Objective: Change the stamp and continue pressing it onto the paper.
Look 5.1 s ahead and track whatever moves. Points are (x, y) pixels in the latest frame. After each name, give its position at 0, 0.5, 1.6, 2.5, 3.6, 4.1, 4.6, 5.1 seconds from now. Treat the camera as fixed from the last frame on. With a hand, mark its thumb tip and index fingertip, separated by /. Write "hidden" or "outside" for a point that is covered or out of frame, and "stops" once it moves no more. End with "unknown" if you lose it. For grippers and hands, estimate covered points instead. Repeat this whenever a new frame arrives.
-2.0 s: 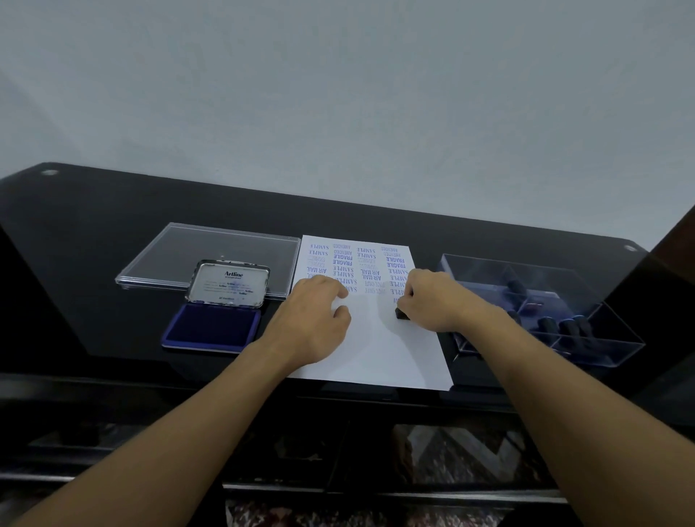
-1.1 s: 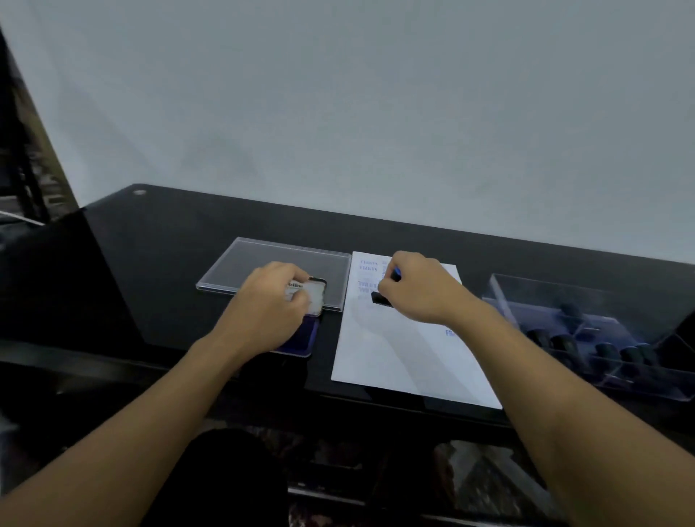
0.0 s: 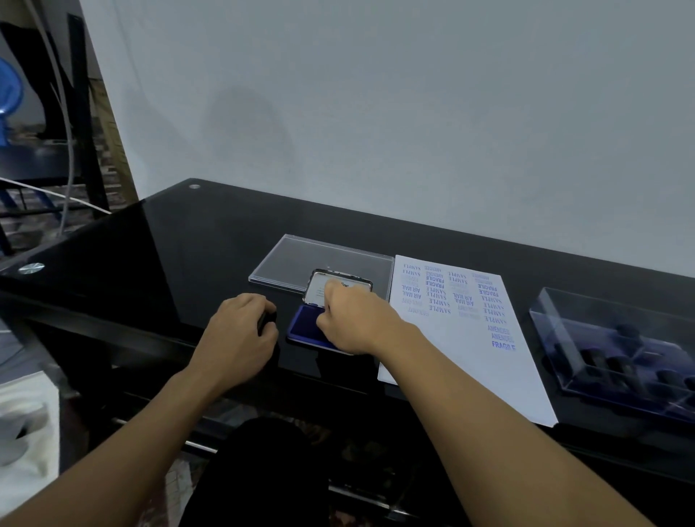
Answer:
blue-handled rubber stamp: hidden (373, 299) (510, 344) (503, 346) (624, 317) (659, 338) (653, 342) (677, 353)
left hand: (269, 320)/(272, 308) (301, 287)/(308, 274) (444, 332)/(445, 320) (444, 327)/(448, 316) (545, 301)/(548, 291) (576, 310)/(569, 297) (573, 308)/(567, 299) (526, 320)/(520, 306)
right hand: (326, 311)/(331, 306) (374, 294)/(376, 297) (508, 337)/(515, 340) (507, 337)/(512, 340) (624, 304)/(629, 312) (673, 331)/(684, 330) (671, 330)/(675, 338) (591, 326)/(578, 338)

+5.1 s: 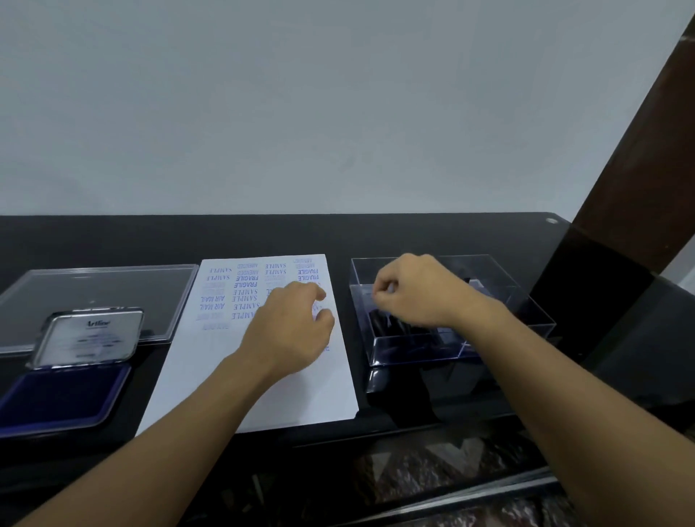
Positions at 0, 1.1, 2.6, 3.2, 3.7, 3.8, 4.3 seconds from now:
purple-handled rubber stamp: (380, 324) (385, 314) hidden (71, 343) (274, 306) (311, 312) (322, 334)
left hand: (326, 302)/(324, 286) (313, 320)/(313, 303) outside outside (163, 315)/(173, 292) (206, 321)/(215, 299) (234, 353)/(240, 335)
right hand: (382, 291)/(375, 306) (373, 322)/(376, 320) (18, 376)/(30, 368) (28, 356)/(53, 351) (259, 305)/(275, 307) (291, 309)/(306, 311) (309, 331)/(323, 333)

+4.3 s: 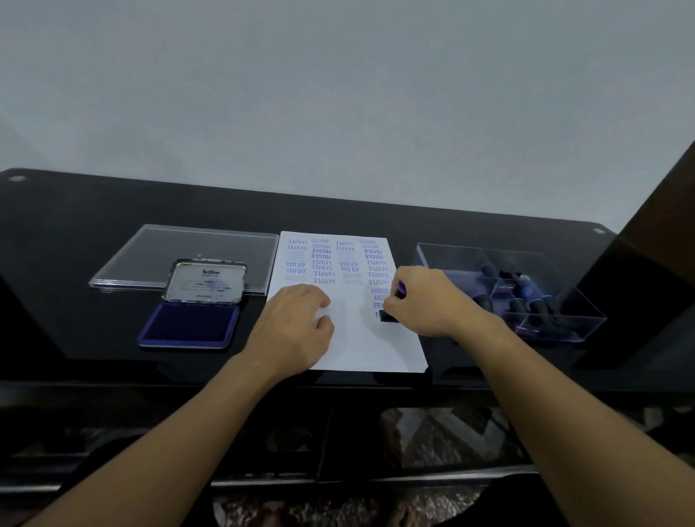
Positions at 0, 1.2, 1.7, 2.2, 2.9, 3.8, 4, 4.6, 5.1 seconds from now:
purple-handled rubber stamp: (394, 303) (388, 303) (370, 264) (200, 295) (182, 304) (399, 296) (406, 310) (387, 325) (388, 327)
left hand: (325, 309)/(327, 296) (317, 291)/(321, 276) (258, 272)/(264, 260) (111, 325)/(116, 312) (114, 332)/(116, 315) (315, 295)/(318, 278) (326, 312)/(327, 296) stops
right hand: (388, 298)/(401, 301) (387, 290)/(395, 294) (366, 258)/(375, 263) (193, 302)/(203, 300) (182, 305)/(186, 302) (392, 292)/(403, 296) (397, 307)/(408, 310) (383, 313)/(392, 313) (383, 316)/(391, 313)

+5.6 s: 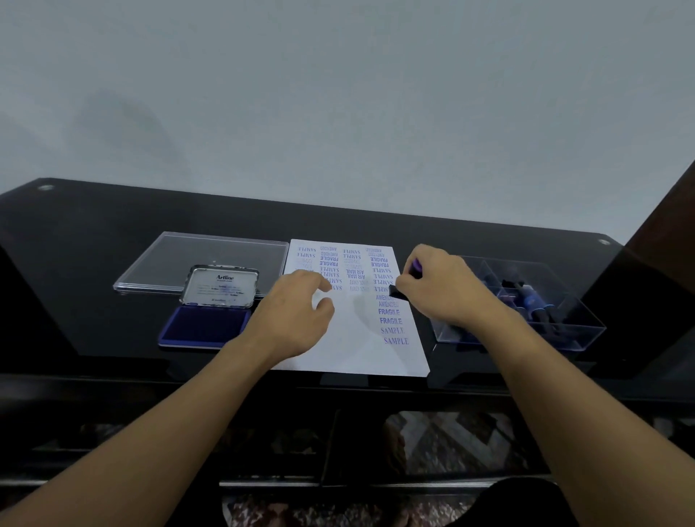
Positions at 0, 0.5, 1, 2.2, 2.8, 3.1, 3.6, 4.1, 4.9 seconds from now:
purple-handled rubber stamp: (408, 279) (442, 261) (441, 265) (436, 288) stops
purple-handled rubber stamp: (463, 313) (463, 313) (463, 313) (466, 301) (470, 262) (351, 274) (205, 296) (203, 309) (312, 287)
left hand: (325, 292)/(329, 279) (366, 276)/(370, 265) (410, 280)/(408, 275) (432, 304)/(433, 296) (376, 286)/(376, 271) (269, 286)/(271, 274) (147, 329)/(151, 314) (147, 329)/(149, 312) (226, 282)/(234, 272)
right hand: (400, 276)/(409, 279) (431, 251)/(446, 260) (444, 259)/(449, 257) (455, 305)/(452, 301) (451, 246)/(463, 251) (341, 261)/(351, 265) (199, 302)/(211, 300) (202, 308)/(210, 304) (306, 282)/(319, 287)

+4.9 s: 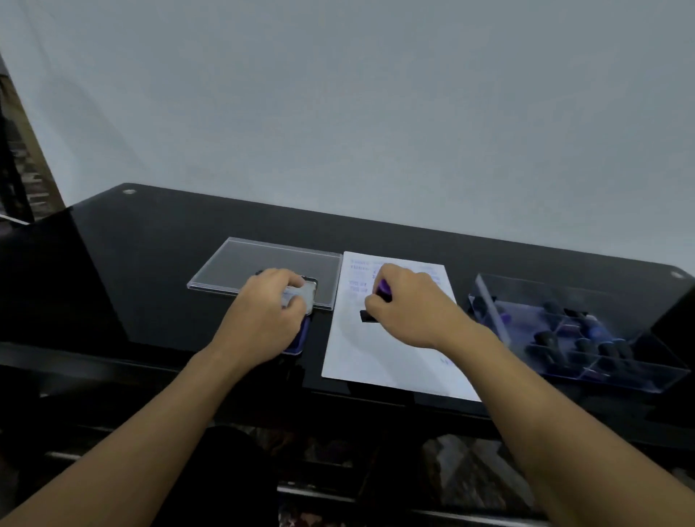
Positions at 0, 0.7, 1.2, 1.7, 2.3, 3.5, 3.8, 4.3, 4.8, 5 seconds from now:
purple-handled rubber stamp: (378, 301) (466, 349) (456, 360) (473, 327) (414, 298) (270, 311) (293, 298) (440, 319) (473, 361) (464, 371)
left hand: (296, 290)/(303, 281) (395, 343)/(399, 328) (395, 344)/(398, 329) (386, 324)/(390, 310) (308, 306)/(314, 297) (207, 334)/(211, 316) (212, 316)/(219, 303) (356, 305)/(360, 290) (388, 345)/(394, 330) (387, 349)/(392, 334)
right hand: (372, 296)/(385, 302) (457, 341)/(470, 347) (449, 346)/(458, 345) (465, 316)/(473, 323) (400, 297)/(416, 300) (267, 313)/(273, 309) (286, 301)/(294, 302) (433, 315)/(445, 320) (462, 355)/(478, 360) (455, 362)/(468, 366)

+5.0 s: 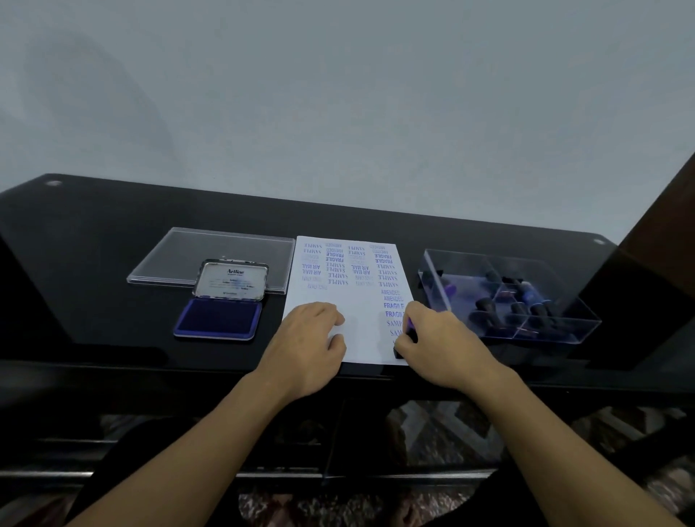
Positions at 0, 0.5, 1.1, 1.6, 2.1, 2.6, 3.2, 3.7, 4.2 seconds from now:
purple-handled rubber stamp: (406, 339) (405, 339) (422, 287) (486, 256) (454, 279) (465, 290) stops
purple-handled rubber stamp: (485, 310) (485, 310) (485, 310) (485, 310) (485, 310) (485, 310) (484, 306) (444, 248) (237, 281)
left hand: (337, 326)/(342, 312) (337, 328)/(343, 312) (351, 293)/(356, 282) (414, 270)/(416, 257) (436, 266)/(435, 256) (447, 278)/(443, 259) (453, 295)/(451, 273) (327, 271)/(327, 258) (149, 313)/(151, 295)
right hand: (400, 332)/(411, 334) (400, 329)/(410, 330) (411, 282)/(426, 288) (479, 253)/(484, 257) (457, 270)/(463, 269) (485, 260)/(485, 269) (480, 300)/(479, 296) (429, 233)/(437, 243) (228, 285)/(241, 282)

